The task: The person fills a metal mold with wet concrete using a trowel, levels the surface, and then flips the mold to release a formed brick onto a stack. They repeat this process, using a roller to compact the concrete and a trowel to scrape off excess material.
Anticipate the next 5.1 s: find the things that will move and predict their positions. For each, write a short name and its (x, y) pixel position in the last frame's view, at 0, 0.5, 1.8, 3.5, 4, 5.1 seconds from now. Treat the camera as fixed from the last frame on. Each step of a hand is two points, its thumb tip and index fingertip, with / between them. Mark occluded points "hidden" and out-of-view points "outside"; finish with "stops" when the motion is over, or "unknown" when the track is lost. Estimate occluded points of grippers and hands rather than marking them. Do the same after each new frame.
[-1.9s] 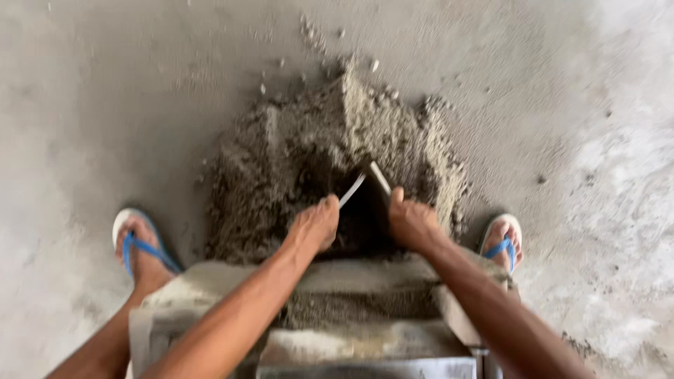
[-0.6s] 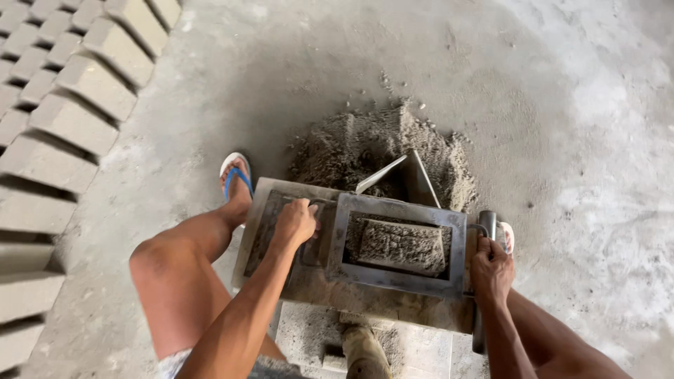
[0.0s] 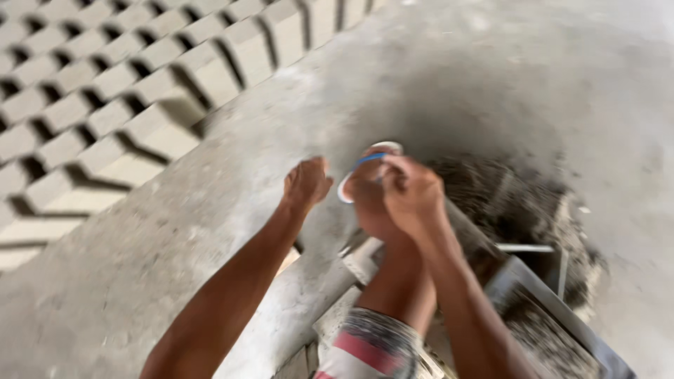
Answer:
light wooden press block: (289, 258) (265, 257) (628, 376) (569, 355) (566, 344) (587, 367)
left hand: (331, 184)/(323, 177) (281, 270)/(277, 252) outside/(619, 369) (497, 349)/(537, 298) (494, 353)/(531, 295) (535, 375)/(554, 308)
right hand: (389, 177)/(384, 166) (307, 224)/(307, 226) outside outside outside outside

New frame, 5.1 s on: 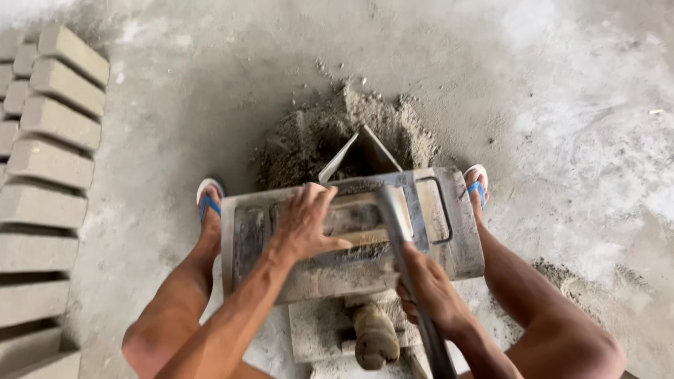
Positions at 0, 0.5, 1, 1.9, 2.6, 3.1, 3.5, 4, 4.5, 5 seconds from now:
steel pipe roller: (415, 282) (432, 218) (443, 254) stops
light wooden press block: (353, 219) (363, 208) (332, 211) outside stops
flat rectangular steel scraper: hidden hidden hidden hidden hidden outside outside (507, 370) outside (594, 335)
left hand: (354, 250)/(335, 194) (388, 224)/(373, 196) (334, 238)/(323, 209) (198, 361)/(178, 357) (334, 276)/(334, 247) (542, 232)/(531, 201) outside/(652, 351) outside outside/(651, 354) (432, 264)/(432, 239)
right hand: (410, 246)/(399, 277) (450, 223)/(454, 234) (361, 235)/(335, 204) (163, 371)/(122, 369) (345, 263)/(357, 230) (605, 285)/(627, 269) outside (493, 361)/(500, 369) outside (562, 343)/(577, 347)

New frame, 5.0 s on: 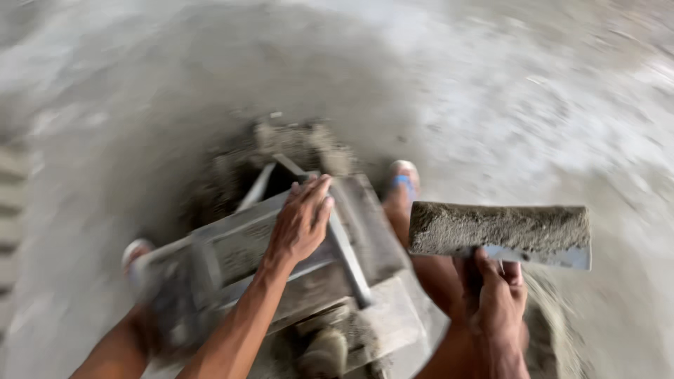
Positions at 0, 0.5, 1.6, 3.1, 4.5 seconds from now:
flat rectangular steel scraper: (499, 236) (326, 240) (272, 230) (228, 249) (268, 230)
left hand: (336, 209)/(337, 187) (223, 243)/(220, 219) (216, 239)/(216, 218) (169, 255)/(176, 230) (153, 265)/(156, 236)
right hand: (483, 261)/(498, 260) (323, 254)/(337, 240) (284, 232)/(326, 189) (244, 265)/(262, 245) (295, 251)/(299, 247)

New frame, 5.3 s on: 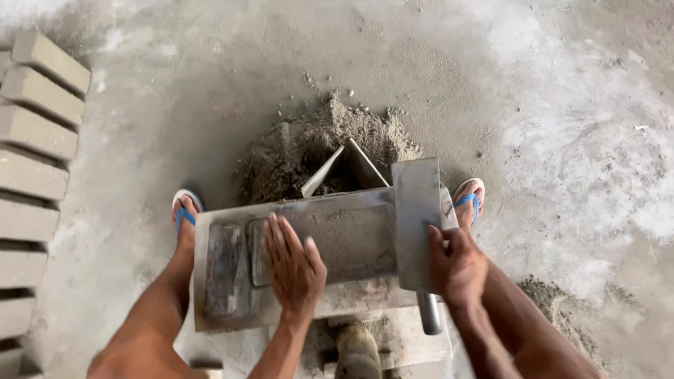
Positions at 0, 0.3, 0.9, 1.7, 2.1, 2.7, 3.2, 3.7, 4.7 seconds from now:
steel pipe roller: (428, 307) (428, 307) (428, 307) (428, 307) (428, 307) (417, 254) (417, 251) (422, 274) (334, 291)
dark press plate with handle: (223, 268) (223, 268) (223, 268) (223, 268) (223, 259) (267, 251) (343, 234) (340, 237) (330, 229)
flat rectangular steel scraper: (418, 225) (588, 238) outside hidden hidden hidden hidden hidden hidden
left hand: (311, 246)/(289, 221) (443, 211)/(442, 179) outside (355, 229)/(360, 224) (237, 253)/(206, 260) (276, 264)/(258, 243) (365, 258)/(343, 230) (370, 257)/(353, 210) (322, 283)/(300, 226)
right hand: (423, 236)/(431, 246) (597, 266)/(599, 271) outside (389, 244)/(383, 228) (359, 251)/(357, 234) (443, 259)/(433, 269) (440, 254)/(435, 249) (430, 272)/(433, 256) (327, 268)/(332, 298)

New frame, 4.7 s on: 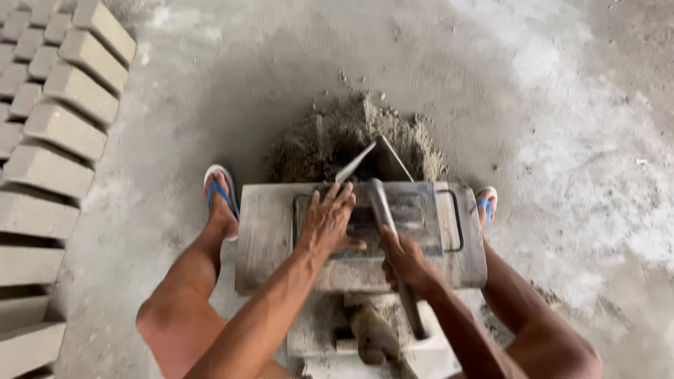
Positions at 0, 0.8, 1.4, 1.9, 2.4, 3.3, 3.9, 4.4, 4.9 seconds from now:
rectangular metal brick mold with handles: (374, 221) (374, 221) (374, 221) (374, 221) (374, 221) (374, 221) (374, 221) (374, 221) (378, 236)
steel pipe roller: (398, 259) (402, 255) (406, 247) (396, 268) (408, 253) (407, 250) (403, 254) (413, 265) (475, 245)
dark press plate with handle: (374, 217) (383, 218) (378, 215) (380, 226) (378, 223) (379, 222) (379, 222) (382, 221) (380, 229)
left hand: (370, 260)/(354, 209) (371, 256)/(356, 207) (368, 259)/(353, 207) (361, 260)/(347, 205) (371, 255)/(362, 207) (367, 251)/(357, 205) (369, 257)/(356, 208) (372, 257)/(358, 202) (312, 204)/(307, 203)
right hand: (390, 241)/(387, 269) (391, 234)/(389, 262) (399, 223)/(391, 256) (385, 234)/(382, 264) (404, 233)/(401, 259) (406, 241)/(400, 249) (396, 235)/(390, 262) (410, 246)/(401, 272) (482, 243)/(484, 252)

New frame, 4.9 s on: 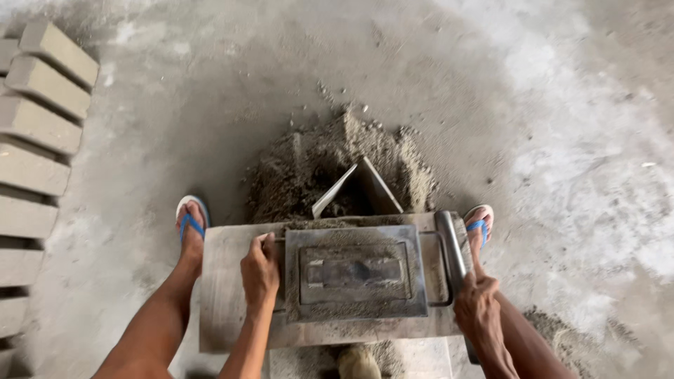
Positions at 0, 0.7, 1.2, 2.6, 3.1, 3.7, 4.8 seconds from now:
rectangular metal brick mold with handles: (355, 272) (356, 317) (336, 234) (357, 378) (355, 369) stops
steel pipe roller: (461, 284) (445, 278) stops
dark press plate with handle: (354, 273) (356, 320) (336, 234) outside outside outside (294, 332)
left hand: (273, 249)/(270, 245) (268, 281)/(272, 292) (263, 200)/(259, 211) (293, 364)/(290, 372) (280, 233)/(290, 229) (354, 322)/(344, 330) (321, 366)/(298, 334)
right hand: (469, 284)/(472, 292) (430, 269)/(425, 264) (417, 210)/(413, 213) (449, 375)/(440, 370) (344, 276)/(338, 251) (388, 318)/(392, 306) (342, 359)/(329, 320)

